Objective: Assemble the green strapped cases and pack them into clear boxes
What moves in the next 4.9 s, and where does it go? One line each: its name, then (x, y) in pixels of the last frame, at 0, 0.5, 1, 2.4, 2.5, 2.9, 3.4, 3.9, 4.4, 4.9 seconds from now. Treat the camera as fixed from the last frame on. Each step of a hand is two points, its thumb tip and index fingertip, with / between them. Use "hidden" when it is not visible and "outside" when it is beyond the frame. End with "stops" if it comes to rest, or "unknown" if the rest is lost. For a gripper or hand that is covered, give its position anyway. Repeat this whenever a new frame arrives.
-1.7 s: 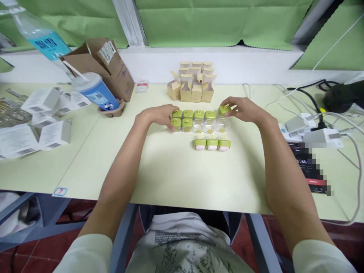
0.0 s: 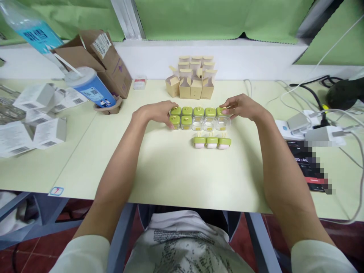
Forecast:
green strapped case: (212, 143) (212, 143) (212, 143) (198, 120) stops
left hand: (174, 129)/(179, 110) (173, 129)/(179, 108) (196, 143)/(193, 137) (175, 129)/(179, 104) (175, 129)/(180, 103) (176, 129)/(179, 104) (176, 129)/(181, 105) (176, 129)/(181, 105) (176, 129)/(182, 105) (173, 128)/(179, 104)
right hand: (218, 113)/(221, 110) (221, 116)/(220, 108) (214, 139)/(210, 136) (204, 113)/(201, 116) (204, 113)/(201, 116) (200, 117)/(198, 115) (200, 121)/(199, 121) (199, 125)/(195, 121) (199, 122)/(195, 122) (200, 145)/(195, 139)

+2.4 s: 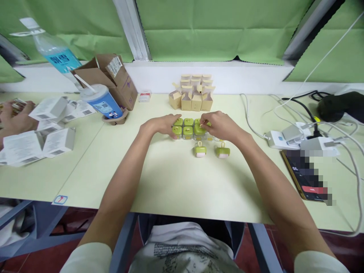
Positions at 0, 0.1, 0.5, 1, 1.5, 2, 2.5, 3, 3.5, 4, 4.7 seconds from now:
green strapped case: (200, 152) (200, 152) (200, 152) (200, 152) (200, 152) (200, 152) (200, 149) (200, 151) (215, 126) (212, 128) (210, 131)
right hand: (205, 124)/(202, 127) (205, 124)/(202, 127) (201, 128)/(199, 126) (201, 131)/(200, 131) (200, 135)/(196, 131) (200, 132)/(197, 132) (202, 154)/(197, 148) (202, 157)/(197, 150) (217, 131)/(211, 121) (212, 134)/(207, 125) (211, 136)/(207, 123)

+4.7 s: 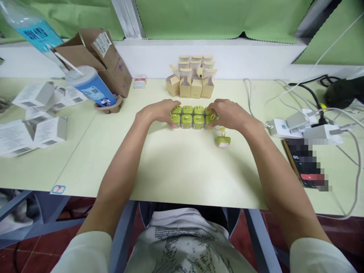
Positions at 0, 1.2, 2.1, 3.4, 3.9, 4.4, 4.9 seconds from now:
green strapped case: (222, 141) (222, 141) (224, 115) (224, 121) stops
right hand: (211, 124)/(207, 111) (218, 118)/(217, 111) (227, 120)/(221, 113) (220, 113)/(217, 109) (219, 114)/(218, 110) (223, 122)/(214, 107) (217, 123)/(213, 108)

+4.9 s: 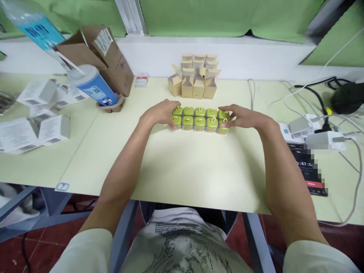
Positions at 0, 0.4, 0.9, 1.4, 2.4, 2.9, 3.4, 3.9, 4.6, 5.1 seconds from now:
left hand: (175, 130)/(181, 110) (180, 126)/(181, 97) (192, 130)/(194, 106) (180, 90)/(184, 100) (179, 92)/(186, 104) (189, 133)/(194, 106) (188, 131)/(194, 109) (182, 136)/(187, 98) (177, 133)/(183, 107) (177, 129)/(182, 108)
right hand: (219, 126)/(215, 110) (222, 121)/(219, 102) (221, 137)/(215, 104) (224, 131)/(215, 110) (223, 132)/(211, 108) (200, 131)/(202, 102) (200, 129)/(199, 107) (206, 133)/(206, 99) (222, 136)/(220, 101) (228, 133)/(220, 112)

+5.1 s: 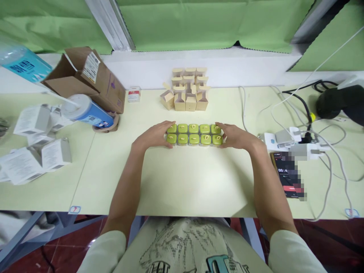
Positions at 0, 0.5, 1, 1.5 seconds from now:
left hand: (173, 147)/(176, 124) (173, 147)/(177, 125) (164, 111)/(171, 109) (165, 118)/(177, 123)
right hand: (220, 145)/(213, 125) (206, 145)/(201, 120) (217, 119)/(217, 106) (224, 123)/(212, 114)

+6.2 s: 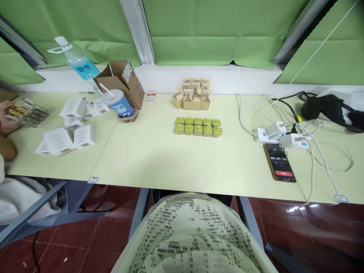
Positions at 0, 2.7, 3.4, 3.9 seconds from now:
green strapped case: (180, 128) (180, 128) (179, 128) (180, 147)
green strapped case: (180, 121) (180, 121) (179, 129) (178, 137)

